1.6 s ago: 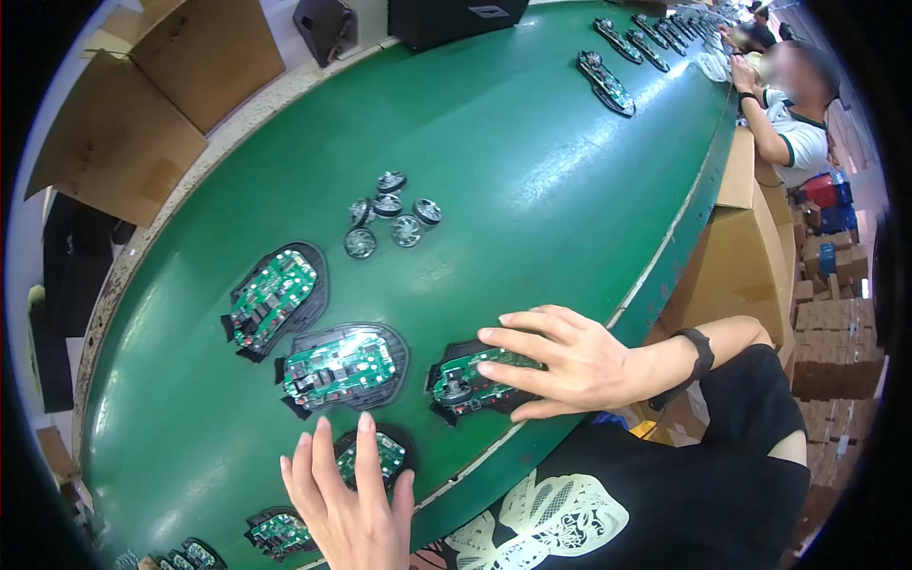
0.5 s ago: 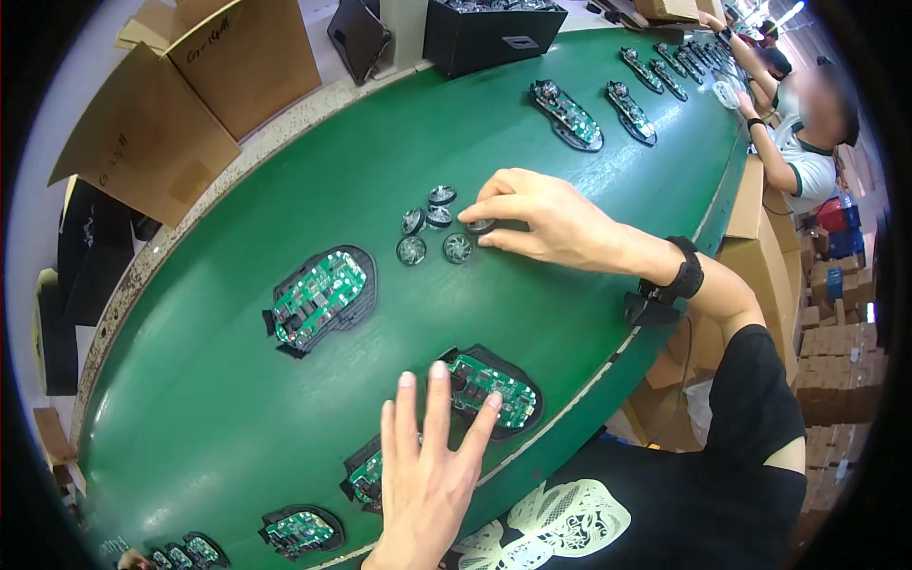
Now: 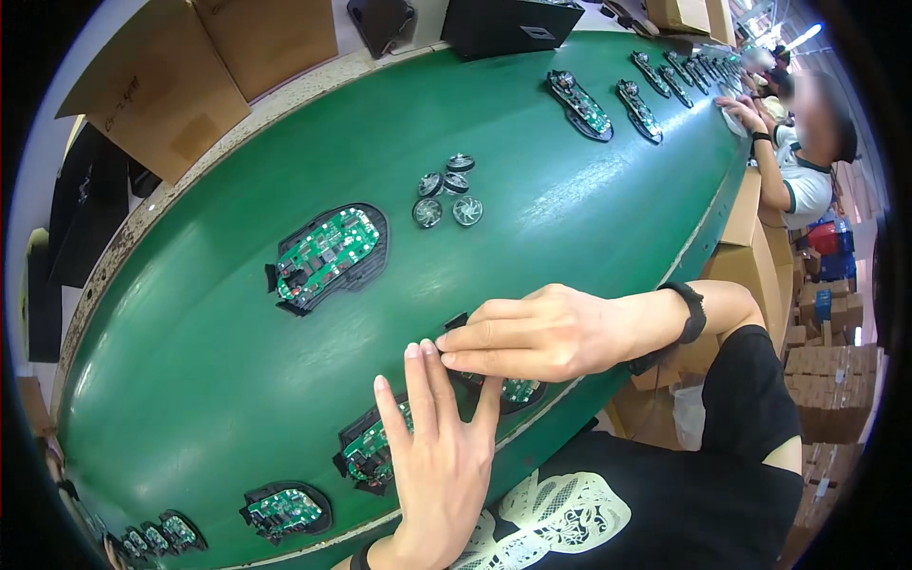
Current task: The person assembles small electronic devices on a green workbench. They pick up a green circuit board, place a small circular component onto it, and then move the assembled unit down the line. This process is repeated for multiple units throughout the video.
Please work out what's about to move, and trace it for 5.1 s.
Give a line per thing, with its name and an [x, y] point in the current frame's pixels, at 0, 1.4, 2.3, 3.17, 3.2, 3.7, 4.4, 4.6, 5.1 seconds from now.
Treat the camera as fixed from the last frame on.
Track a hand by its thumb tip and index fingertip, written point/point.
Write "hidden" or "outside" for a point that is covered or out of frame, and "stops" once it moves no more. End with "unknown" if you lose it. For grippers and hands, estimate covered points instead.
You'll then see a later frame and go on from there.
green circuit board in black mouse base: [499, 373] [478, 355] [453, 369] [448, 364] [448, 363] [453, 367] [517, 95] [509, 113] [509, 113]
green circuit board in black mouse base: [379, 445] [379, 445] [379, 445] [379, 445] [379, 445] [385, 436] [368, 429] [358, 445] [365, 430]
small round black scroll wheel: hidden [458, 351] [418, 377] [421, 376] [421, 374] [423, 370] [501, 73] [483, 89] [483, 89]
small round black scroll wheel: [428, 212] [428, 212] [428, 212] [428, 212] [428, 212] [428, 212] [428, 212] [428, 212] [401, 318]
small round black scroll wheel: [460, 162] [460, 162] [460, 162] [460, 162] [460, 162] [460, 162] [460, 162] [444, 197] [405, 285]
left hand: [473, 418]/[485, 368] [452, 402]/[468, 368] [410, 422]/[461, 373] [418, 417]/[461, 370] [418, 417]/[461, 370] [393, 458]/[364, 384] [348, 438]/[370, 391] [340, 446]/[381, 414] [344, 459]/[376, 421]
right hand: [502, 365]/[456, 350] [503, 359]/[469, 346] [504, 368]/[498, 359] [500, 378]/[491, 370] [500, 378]/[491, 370] [478, 409]/[461, 345] [502, 123]/[523, 76] [416, 202]/[416, 132] [413, 323]/[380, 298]

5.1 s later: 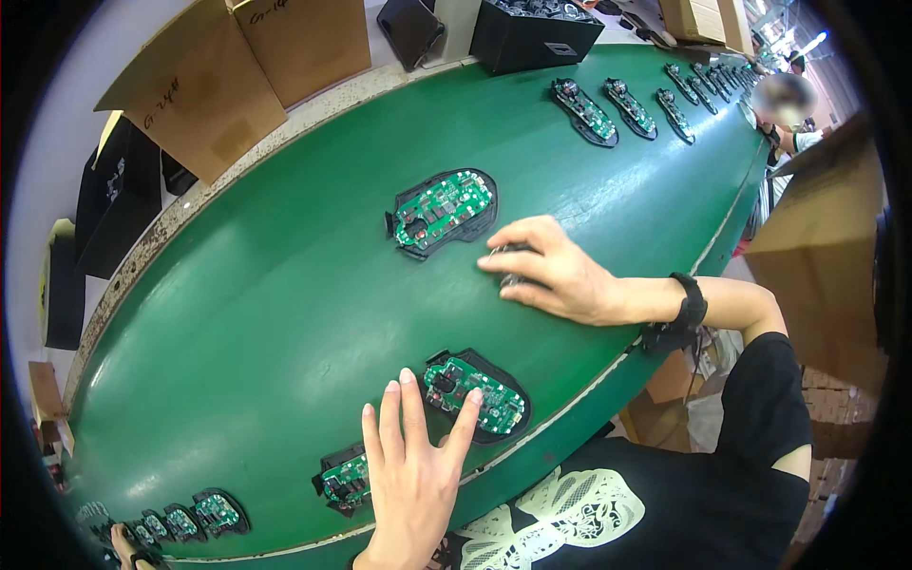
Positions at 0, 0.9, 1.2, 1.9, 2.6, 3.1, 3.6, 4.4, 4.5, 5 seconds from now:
green circuit board in black mouse base: [476, 395] [483, 387] [482, 387] [461, 375] [467, 386] [462, 384] [460, 382] [460, 381] [464, 387] [446, 438]
small round black scroll wheel: [510, 279] [458, 386] [453, 386] [445, 390] [438, 393] [436, 392] [434, 390] [426, 385] hidden hidden
left hand: [430, 448]/[475, 395] [465, 430]/[480, 386] [459, 426]/[481, 386] [453, 418]/[471, 385] [436, 431]/[471, 390] [430, 430]/[472, 387] [429, 426]/[473, 384] [409, 413]/[461, 374] [413, 413]/[435, 363] [421, 436]/[421, 419]
right hand: [508, 296]/[484, 266] [472, 394]/[460, 363] [476, 391]/[449, 356] [487, 385]/[475, 363] [509, 360]/[495, 351] [505, 398]/[504, 386] [507, 393]/[495, 385] [490, 389]/[495, 349] [484, 398]/[490, 361] [462, 436]/[458, 424]

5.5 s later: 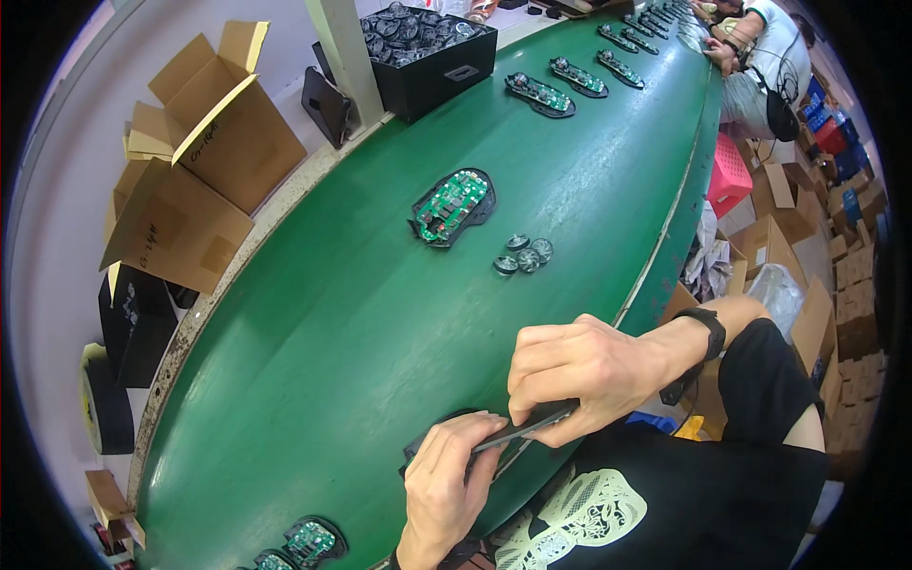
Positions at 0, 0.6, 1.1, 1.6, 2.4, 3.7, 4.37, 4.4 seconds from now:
green circuit board in black mouse base: [519, 427] [498, 437] [472, 434] [529, 128] stops
green circuit board in black mouse base: [452, 207] [452, 207] [452, 207] [452, 207] [310, 359] [377, 320] stops
green circuit board in black mouse base: [428, 445] [428, 445] [428, 445] [448, 458] [378, 469] [427, 445] [437, 435] [437, 433]
small round black scroll wheel: [506, 265] [506, 265] [506, 265] [506, 265] [506, 265] hidden [427, 370] [428, 370]
small round black scroll wheel: [517, 242] [517, 242] [517, 242] [517, 242] [517, 242] [429, 340] [451, 284] [451, 284]
left hand: [492, 443]/[492, 422] [481, 448]/[474, 431] [465, 445]/[454, 421] [460, 474]/[435, 424] [372, 495]/[379, 455] [430, 486]/[438, 443] [441, 476]/[451, 437] [441, 475]/[451, 436]
right hand: [532, 423]/[530, 413] [516, 437]/[515, 422] [499, 433]/[492, 416] [536, 125]/[547, 125] [351, 362]/[322, 332] [433, 383]/[402, 369] [448, 382]/[425, 360] [448, 384]/[424, 363]

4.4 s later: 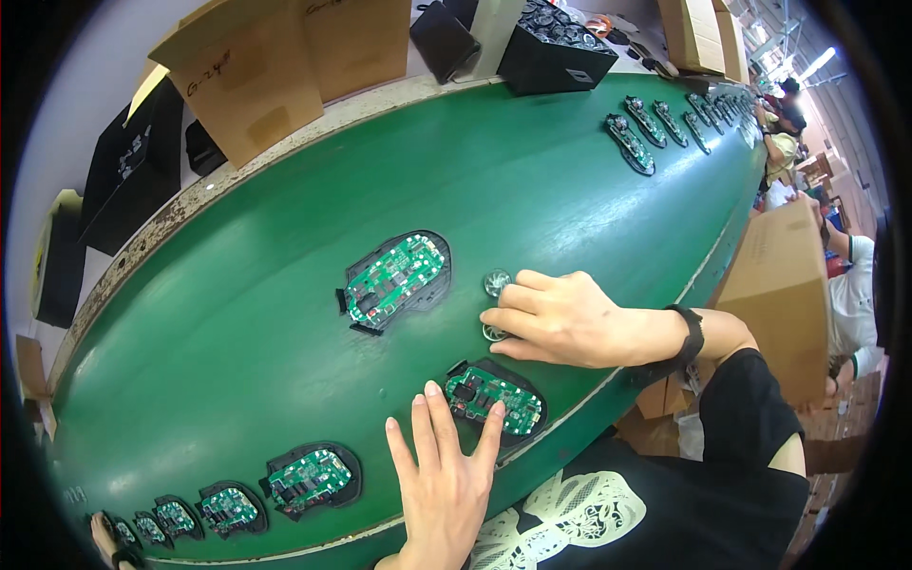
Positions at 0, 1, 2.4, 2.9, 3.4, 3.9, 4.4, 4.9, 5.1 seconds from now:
green circuit board in black mouse base: [493, 399] [499, 387] [495, 387] [501, 387] [519, 392] [534, 413] [538, 413] [524, 415] [506, 412]
small round black scroll wheel: [496, 331] [482, 389] [467, 392] [475, 401] hidden hidden hidden hidden hidden
left hand: [471, 448]/[493, 407] [479, 435]/[497, 397] [466, 438]/[495, 394] [489, 426]/[502, 395] [479, 438]/[499, 375] [500, 438]/[499, 405] [501, 441]/[502, 403] [487, 441]/[492, 402] [478, 438]/[477, 403]
right hand: [507, 351]/[493, 322] [507, 397]/[480, 368] [546, 363]/[522, 343] [541, 392]/[540, 381] [543, 387]/[533, 352] [544, 418]/[537, 394] [547, 415]/[549, 393] [539, 418]/[539, 390] [523, 419]/[522, 387]

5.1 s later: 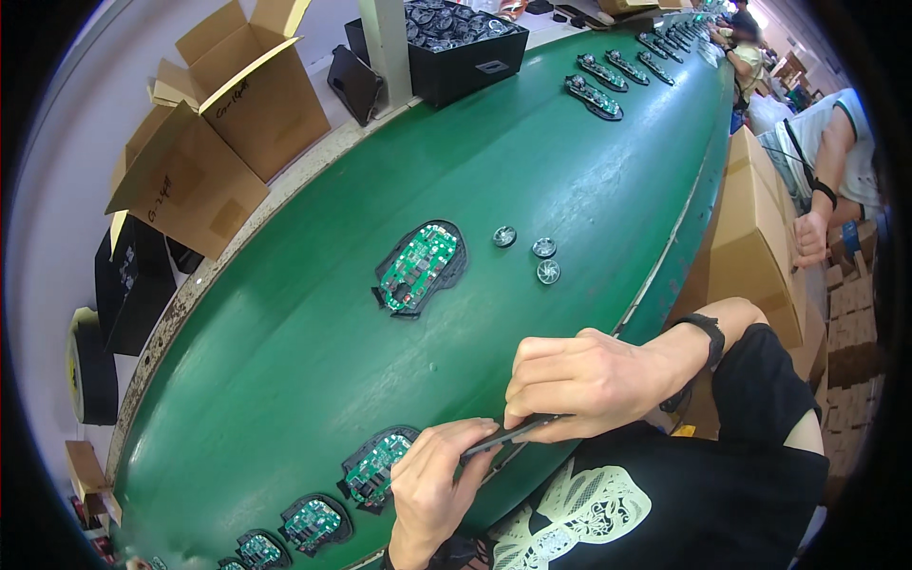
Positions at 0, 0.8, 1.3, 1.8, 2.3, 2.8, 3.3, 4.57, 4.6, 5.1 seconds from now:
green circuit board in black mouse base: [420, 268] [420, 268] [420, 268] [420, 268] [420, 268] [420, 268] [420, 268] [437, 302] [435, 304] [387, 313]
green circuit board in black mouse base: [509, 435] [430, 394] [452, 391] [447, 393] [461, 387] [459, 380] [448, 374] [545, 142] stops
small round black scroll wheel: hidden [415, 416] hidden hidden hidden hidden hidden [529, 128] stops
small round black scroll wheel: [504, 237] [504, 237] [504, 237] [504, 237] [504, 237] [504, 237] [504, 237] [515, 238] [509, 244] [472, 281]
left hand: [493, 445]/[485, 426] [445, 423]/[392, 376] [461, 410]/[435, 381] [457, 406]/[442, 392] [443, 397]/[427, 355] [448, 396]/[426, 351] [450, 393]/[414, 344] [410, 326]/[420, 268] [405, 329]/[416, 271] [356, 341]/[354, 284]
right hand: [524, 435]/[518, 417] [478, 391]/[465, 359] [486, 396]/[477, 375] [495, 391]/[483, 374] [469, 341]/[454, 359] [474, 371]/[454, 358] [473, 372]/[457, 356] [516, 253]/[510, 230] [513, 256]/[506, 236] [493, 285]/[472, 275]

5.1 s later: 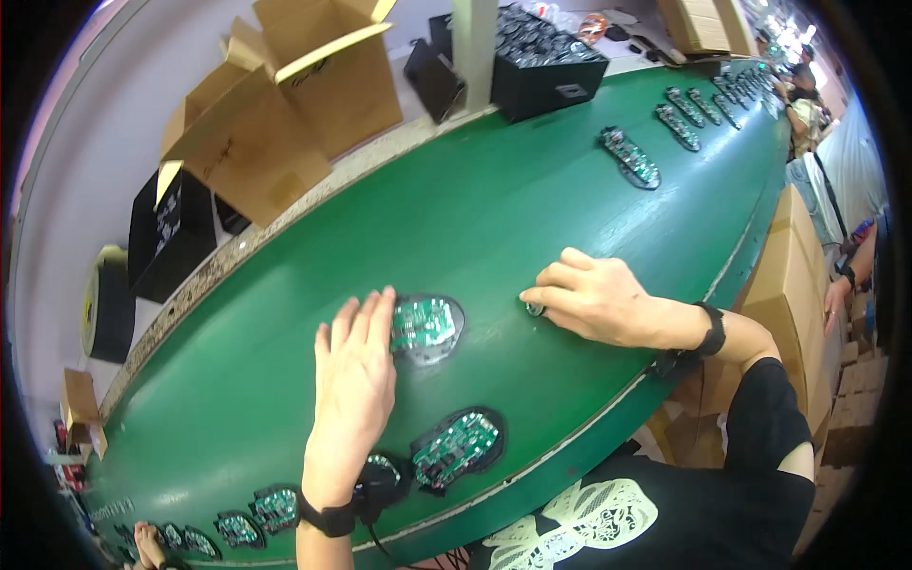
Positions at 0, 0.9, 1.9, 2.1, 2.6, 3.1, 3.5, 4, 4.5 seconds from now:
green circuit board in black mouse base: [413, 328] [434, 302] stops
green circuit board in black mouse base: [457, 447] [485, 416] [483, 410] [481, 405] [491, 396] [498, 403] [502, 397] [507, 390] [522, 384]
small round black scroll wheel: [534, 306] hidden [449, 409] [456, 408] [472, 405] [473, 406] [478, 397] [488, 390] hidden
left hand: [378, 361]/[386, 292] [458, 466]/[486, 421] [477, 453]/[495, 412] [476, 453]/[492, 412] [476, 437]/[498, 402] [472, 451]/[506, 408] [478, 441]/[506, 399] [483, 435]/[511, 401] [492, 440]/[487, 373]
right hand: [551, 311]/[532, 299] [516, 397]/[469, 384] [500, 407]/[464, 388] [499, 409]/[469, 386] [510, 397]/[472, 383] [540, 414]/[541, 402] [544, 406]/[540, 398] [550, 401]/[547, 392] [550, 422]/[528, 350]

